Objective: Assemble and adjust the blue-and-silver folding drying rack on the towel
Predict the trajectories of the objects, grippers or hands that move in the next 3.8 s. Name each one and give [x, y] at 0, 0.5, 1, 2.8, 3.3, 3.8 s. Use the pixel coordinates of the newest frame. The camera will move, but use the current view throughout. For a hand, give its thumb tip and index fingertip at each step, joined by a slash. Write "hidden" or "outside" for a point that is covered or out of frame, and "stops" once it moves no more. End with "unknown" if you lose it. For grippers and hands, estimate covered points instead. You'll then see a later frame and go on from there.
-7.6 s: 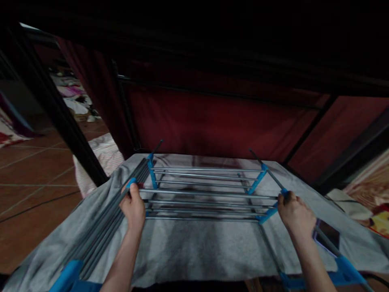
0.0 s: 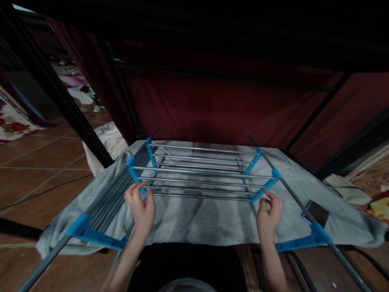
left hand: [151, 188]/[149, 182] [137, 172]/[136, 173] [136, 164]/[135, 161] unknown
right hand: [264, 199]/[264, 192] [267, 190]/[270, 184] [268, 180]/[271, 176] [268, 168]/[267, 165] [268, 168]/[267, 167] [243, 198]/[250, 189]

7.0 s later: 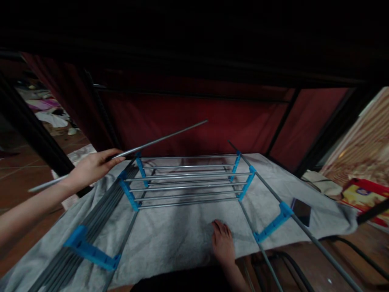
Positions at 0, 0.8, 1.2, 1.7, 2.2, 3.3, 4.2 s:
silver metal rod: [126, 152] [190, 178] [181, 209] [175, 221] [186, 227] [184, 236] [187, 244]
left hand: [125, 157]/[123, 156] [183, 185]/[181, 181] [173, 217]/[173, 210] [170, 226]/[171, 221] [175, 232]/[179, 228] [176, 241]/[178, 238] [170, 251]/[177, 250]
right hand: [217, 235]/[211, 224] [216, 235]/[211, 223] [221, 233]/[215, 222] [234, 215]/[234, 212] [240, 216]/[240, 218] [239, 223]/[238, 224] [242, 233]/[241, 236]

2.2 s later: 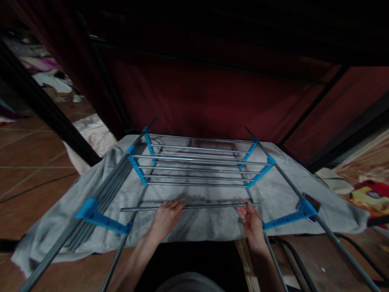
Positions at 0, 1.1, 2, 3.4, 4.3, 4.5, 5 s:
silver metal rod: [193, 206] [191, 214] [193, 221] [198, 225] stops
left hand: [183, 210]/[186, 206] [183, 218]/[184, 215] [177, 224]/[183, 224] [185, 228]/[188, 226] [131, 225]/[125, 225] [133, 222]/[130, 221] [133, 220]/[132, 220]
right hand: [248, 203]/[247, 205] [246, 210]/[245, 211] [248, 219]/[246, 221] [241, 227]/[240, 226] [244, 227]/[242, 228] [244, 226]/[241, 227] [275, 229]/[280, 229]

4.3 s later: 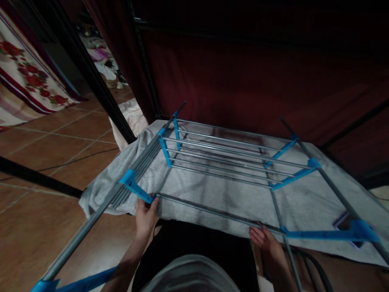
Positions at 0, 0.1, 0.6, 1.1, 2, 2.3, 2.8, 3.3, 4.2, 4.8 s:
blue-and-silver drying rack: [218, 161] [216, 162] [219, 159] [222, 157] [221, 152] [222, 152] stops
silver metal rod: [213, 211] [212, 210] [213, 210] [215, 204] [218, 197] [219, 198] [218, 199] [220, 200] [220, 201] [220, 203]
left hand: [157, 198]/[152, 197] [158, 196]/[156, 194] [158, 194]/[157, 194] [159, 189]/[158, 190] [167, 182]/[166, 182] [166, 185]/[164, 181] [165, 191]/[165, 189] [165, 188]/[164, 184] [164, 189]/[164, 185] [163, 192]/[165, 188]
right hand: [262, 226]/[258, 227] [262, 226]/[258, 226] [301, 239]/[307, 241] unknown

